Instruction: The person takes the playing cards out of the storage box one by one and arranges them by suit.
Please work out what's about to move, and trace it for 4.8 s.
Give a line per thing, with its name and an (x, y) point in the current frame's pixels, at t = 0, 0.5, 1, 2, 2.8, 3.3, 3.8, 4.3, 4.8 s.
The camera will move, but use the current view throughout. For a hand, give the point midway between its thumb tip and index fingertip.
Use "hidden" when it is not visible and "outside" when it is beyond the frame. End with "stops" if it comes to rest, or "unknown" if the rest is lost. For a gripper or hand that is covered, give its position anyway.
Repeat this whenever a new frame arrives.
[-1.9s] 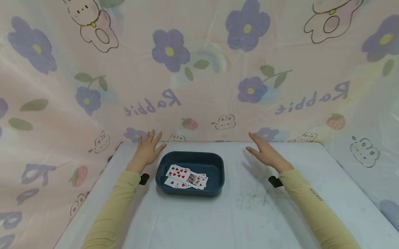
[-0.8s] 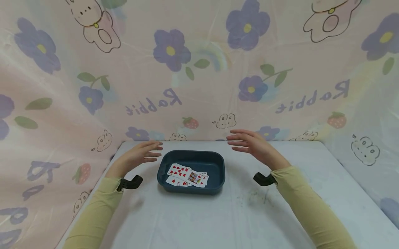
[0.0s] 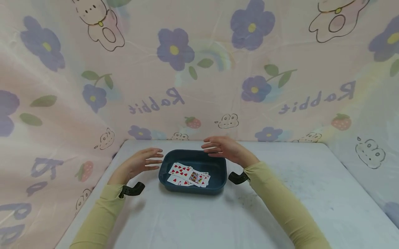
queen of diamonds card: (198, 178) (198, 178) (198, 178) (194, 182) (197, 182) (196, 183) (196, 182) (201, 172) (217, 153)
left hand: (161, 152) (163, 158) (165, 162) (165, 161) (165, 162) stops
right hand: (208, 141) (201, 146) (196, 154) (186, 163) (188, 171) (190, 169) (193, 177) (205, 167) (224, 153)

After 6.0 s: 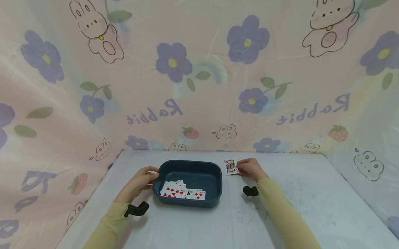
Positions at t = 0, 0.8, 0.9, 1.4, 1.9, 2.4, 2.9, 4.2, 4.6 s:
six of hearts card: hidden hidden hidden hidden hidden hidden hidden (181, 177) (190, 167)
right hand: (239, 166) (240, 163) (240, 163) (231, 151) (198, 153) (185, 163) (183, 170) (187, 176) (196, 164)

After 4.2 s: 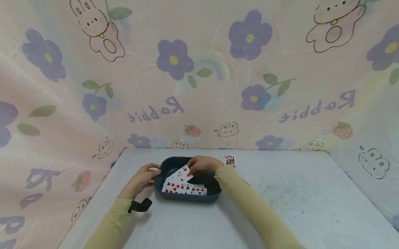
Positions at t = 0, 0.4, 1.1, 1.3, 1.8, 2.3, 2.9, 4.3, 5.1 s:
six of hearts card: (183, 175) (192, 165) (226, 150) (234, 150) (247, 156) (247, 161) stops
right hand: (189, 174) (198, 162) (237, 151) (244, 155) (255, 162) (256, 166) (257, 164) (263, 154) (198, 152)

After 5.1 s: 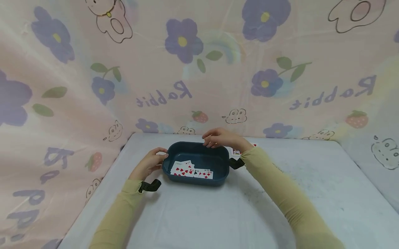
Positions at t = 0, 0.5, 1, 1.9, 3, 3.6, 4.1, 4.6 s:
ace of spades card: (183, 165) (183, 165) (183, 165) (185, 164) (213, 144) (243, 136) (267, 142) (273, 150)
right hand: (206, 139) (191, 148) (189, 155) (190, 157) (222, 140) (254, 139) (276, 148) (284, 155)

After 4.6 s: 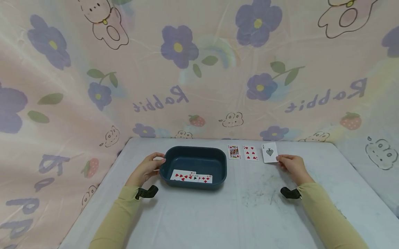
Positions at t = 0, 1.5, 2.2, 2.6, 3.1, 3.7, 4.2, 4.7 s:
eight of hearts card: (182, 176) (182, 176) (182, 176) (182, 176) (182, 176) (182, 176) (189, 174) (191, 161)
right hand: (280, 158) (283, 157) (240, 136) (209, 139) (191, 160) (190, 170) (197, 169) (203, 157)

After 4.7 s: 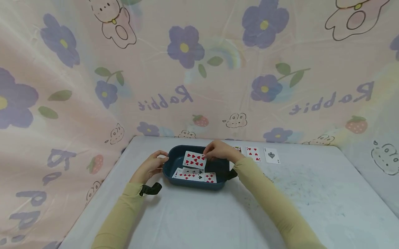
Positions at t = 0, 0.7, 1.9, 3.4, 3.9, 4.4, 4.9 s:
eight of hearts card: (195, 160) (232, 152) (260, 174) (257, 175) stops
right hand: (206, 157) (244, 159) (270, 182) (268, 175) (230, 152) (202, 152) (195, 164)

